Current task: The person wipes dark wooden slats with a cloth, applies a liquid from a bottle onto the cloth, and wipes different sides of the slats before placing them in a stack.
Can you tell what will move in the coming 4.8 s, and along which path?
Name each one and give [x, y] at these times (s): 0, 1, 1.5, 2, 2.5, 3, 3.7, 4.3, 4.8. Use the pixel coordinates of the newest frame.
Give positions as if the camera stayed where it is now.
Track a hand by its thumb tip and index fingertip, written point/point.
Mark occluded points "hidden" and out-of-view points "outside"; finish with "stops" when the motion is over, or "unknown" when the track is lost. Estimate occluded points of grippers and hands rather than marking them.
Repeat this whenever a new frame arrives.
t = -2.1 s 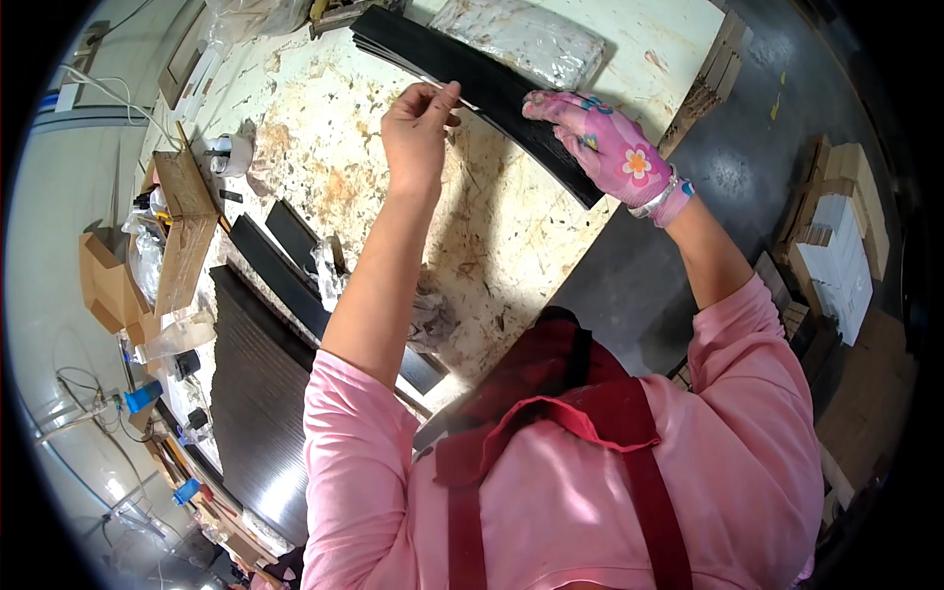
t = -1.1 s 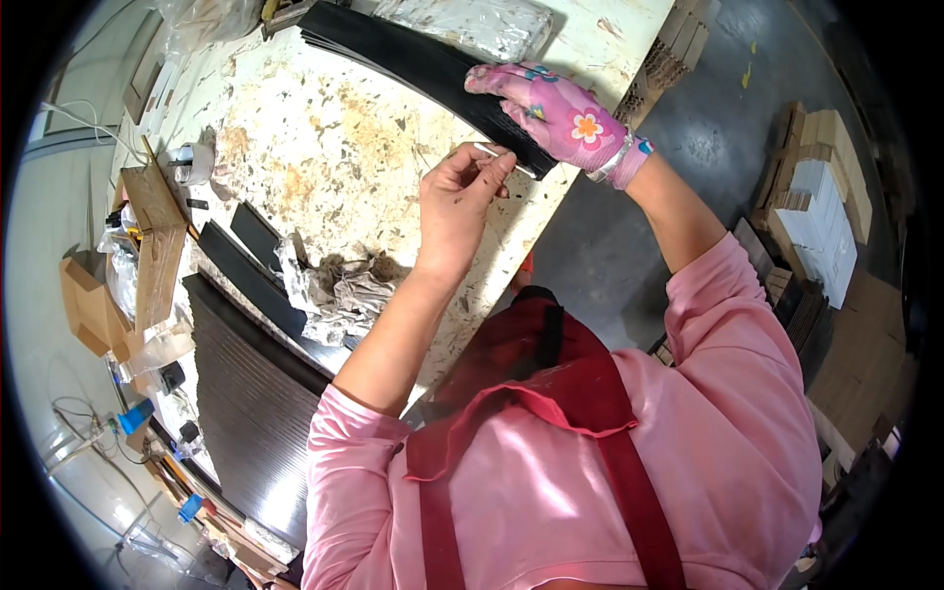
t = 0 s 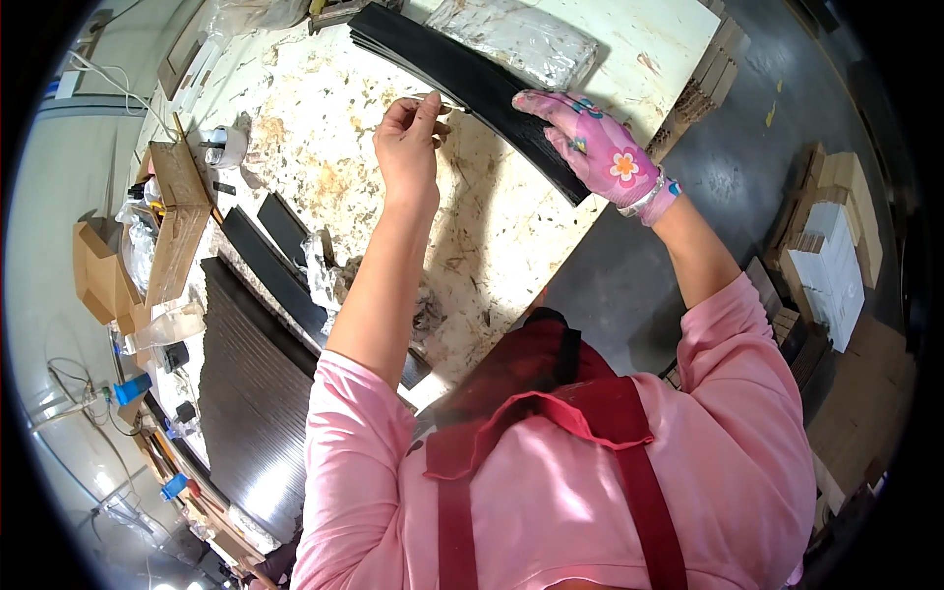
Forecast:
white cotton swab: [438, 103] [341, 181] [187, 391] hidden hidden hidden hidden hidden hidden
stained white cloth: [419, 310] [419, 310] [419, 310] [419, 310] [419, 310] [395, 205] [462, 110] [432, 226] [556, 182]
left hand: [435, 95]/[437, 108] [334, 171]/[342, 178] [182, 386]/[184, 386] [176, 398]/[176, 407] [264, 351]/[242, 323] [380, 214]/[355, 203] [457, 114]/[441, 119] [426, 223]/[429, 213] [556, 176]/[531, 193]
right hand: [554, 130]/[524, 102] [557, 129]/[527, 102] [582, 109]/[555, 80] [558, 104]/[528, 76] [518, 57]/[505, 43] [468, 55]/[438, 33] [443, 61]/[417, 47] [442, 53]/[423, 46] [450, 62]/[423, 43]

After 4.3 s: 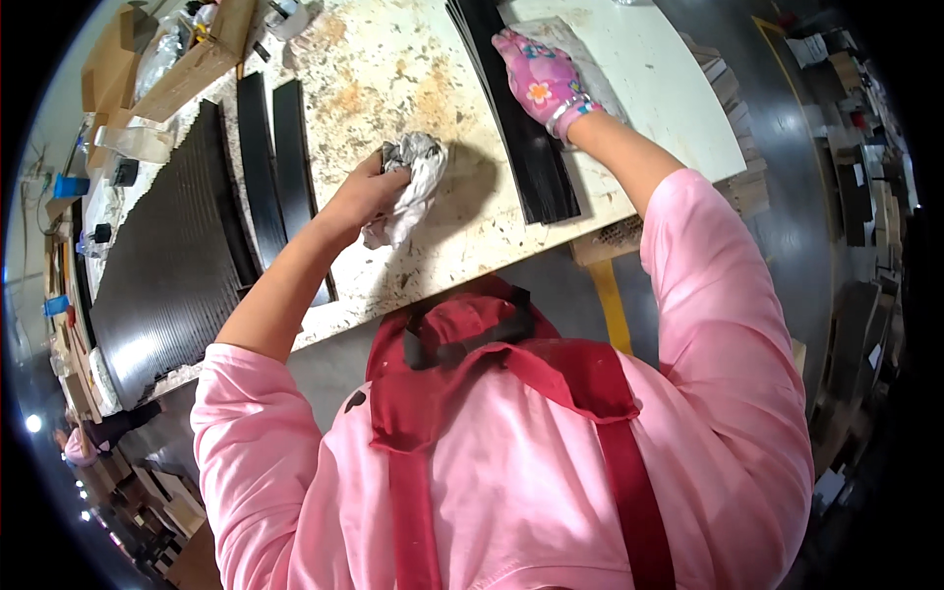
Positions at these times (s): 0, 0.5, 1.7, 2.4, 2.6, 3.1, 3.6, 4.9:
stained white cloth: [409, 180] [527, 207] [548, 251] [198, 213] [204, 215] [202, 209] [205, 208] [347, 236]
dark wooden slat: [293, 184] [293, 184] [293, 184] [293, 184] [293, 184] [306, 180] [340, 183] [398, 125]
left hand: [408, 172]/[413, 168] [531, 199]/[503, 203] [532, 258]/[530, 221] [196, 215]/[181, 207] [200, 215]/[184, 203] [195, 208]/[181, 198] [198, 207]/[185, 196] [343, 240]/[335, 219]
right hand: [510, 56]/[499, 41] [510, 66]/[501, 39] [531, 61]/[513, 41] [368, 159]/[379, 102] [305, 256]/[322, 183] [314, 272]/[313, 209] [373, 244]/[356, 227] [436, 215]/[450, 170]

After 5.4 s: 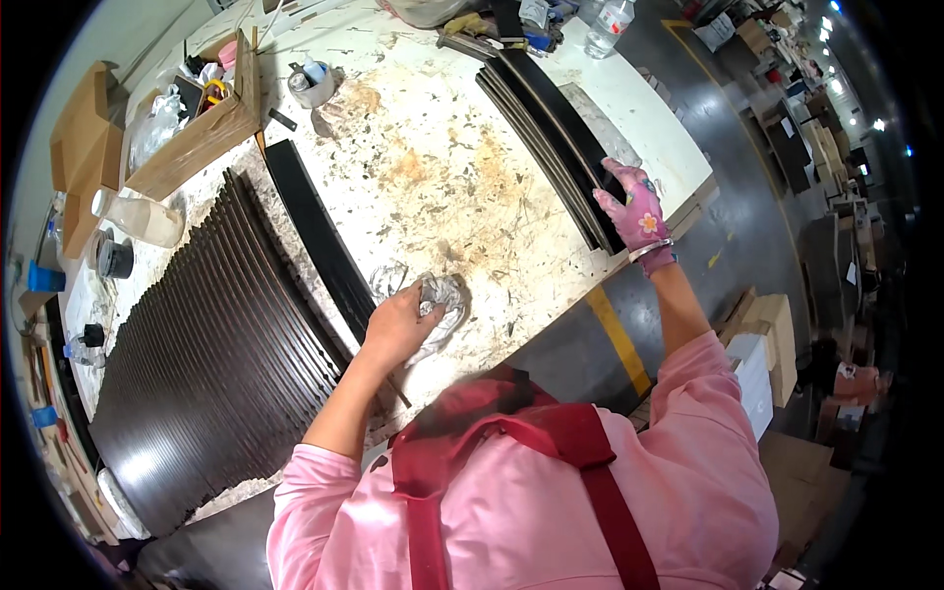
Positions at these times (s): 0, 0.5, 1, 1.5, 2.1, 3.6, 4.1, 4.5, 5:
stained white cloth: [431, 305] [445, 246] [538, 152] [453, 112] [193, 284] [321, 179] [348, 239] [340, 243] [340, 243]
dark wooden slat: [319, 233] [319, 233] [319, 233] [319, 233] [319, 233] [443, 270] [458, 256] [257, 320] [203, 338]
left hand: [443, 311]/[420, 290] [456, 247]/[438, 224] [538, 148]/[525, 128] [451, 93]/[439, 94] [148, 279]/[163, 254] [305, 174]/[291, 165] [358, 246]/[328, 209] [243, 329]/[249, 301] [190, 367]/[196, 340]
right hand: [600, 192]/[609, 161] [575, 202]/[594, 153] [579, 203]/[588, 155] [579, 198]/[590, 154] [461, 292]/[450, 245] [509, 359]/[522, 306] [514, 321]/[506, 292] [357, 425]/[337, 355] [238, 403]/[243, 350]

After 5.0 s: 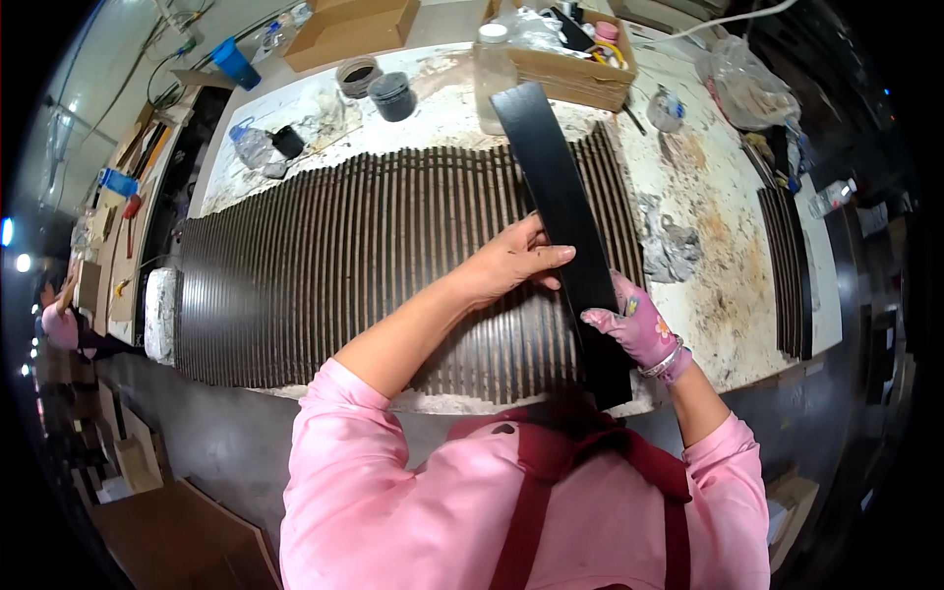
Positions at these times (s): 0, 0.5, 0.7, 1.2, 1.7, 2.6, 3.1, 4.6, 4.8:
white cotton swab: hidden hidden [349, 135] [384, 123] [492, 165] [493, 162] [493, 163] [415, 151] [392, 172]
dark wooden slat: [572, 236] [554, 242] [551, 228] [550, 226] [551, 233] [552, 235] [551, 234] [567, 263] [568, 269]
left hand: [566, 250]/[569, 233] [338, 125]/[333, 129] [354, 131]/[341, 137] [388, 110]/[390, 111] [494, 156]/[487, 160] [497, 156]/[488, 159] [498, 156]/[489, 160] [411, 142]/[410, 147] [389, 164]/[387, 169]
right hand: [587, 315]/[591, 273] [569, 274]/[579, 240] [570, 278]/[581, 244] [573, 274]/[578, 242] [570, 276]/[575, 237] [567, 278]/[575, 237] [568, 278]/[575, 236] [588, 280]/[573, 264] [577, 276]/[568, 257]

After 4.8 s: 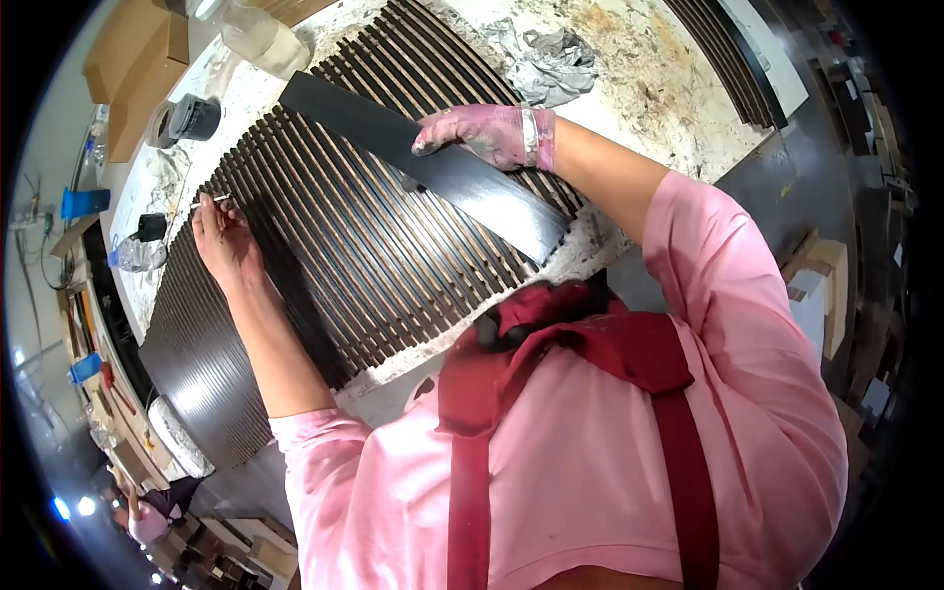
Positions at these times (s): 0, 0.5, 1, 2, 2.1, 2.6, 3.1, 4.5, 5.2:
white cotton swab: [211, 201] [223, 243] [463, 200] [497, 165] [502, 170] [470, 165] [405, 174] [314, 109] [312, 93]
dark wooden slat: [425, 158] [417, 142] [503, 100] [518, 81] [516, 81] [512, 81] [505, 49] [550, 62] [543, 89]
left hand: [203, 197]/[205, 203] [214, 237]/[219, 240] [463, 190]/[448, 197] [506, 158]/[492, 171] [508, 159]/[494, 171] [475, 155]/[463, 167] [402, 160]/[388, 177] [303, 97]/[295, 115] [294, 83]/[292, 96]
right hand: [443, 158]/[418, 146] [433, 134]/[411, 129] [508, 54]/[470, 59] [514, 55]/[494, 44] [515, 55]/[493, 43] [524, 63]/[504, 49] [570, 92]/[509, 85] [599, 129]/[613, 65] [607, 148]/[611, 74]

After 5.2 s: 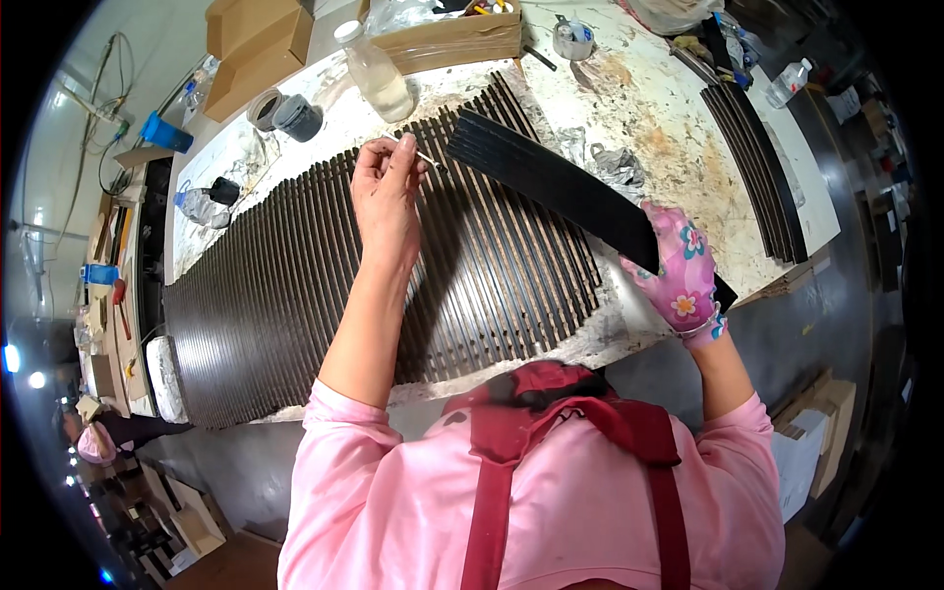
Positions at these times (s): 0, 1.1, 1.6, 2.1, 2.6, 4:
white cotton swab: [416, 152] [426, 149] [394, 159] [352, 173] [219, 198] [440, 205]
dark wooden slat: [590, 202] [588, 210] [607, 203] [602, 159] [618, 173] [592, 138]
left hand: [406, 139]/[400, 147] [417, 132]/[410, 143] [376, 143]/[376, 155] [337, 159]/[339, 165] [222, 186]/[223, 193] [433, 201]/[432, 196]
right hand: [630, 262]/[646, 200] [626, 267]/[639, 206] [610, 248]/[634, 195] [599, 200]/[620, 152] [609, 198]/[636, 172] [589, 107]/[602, 102]

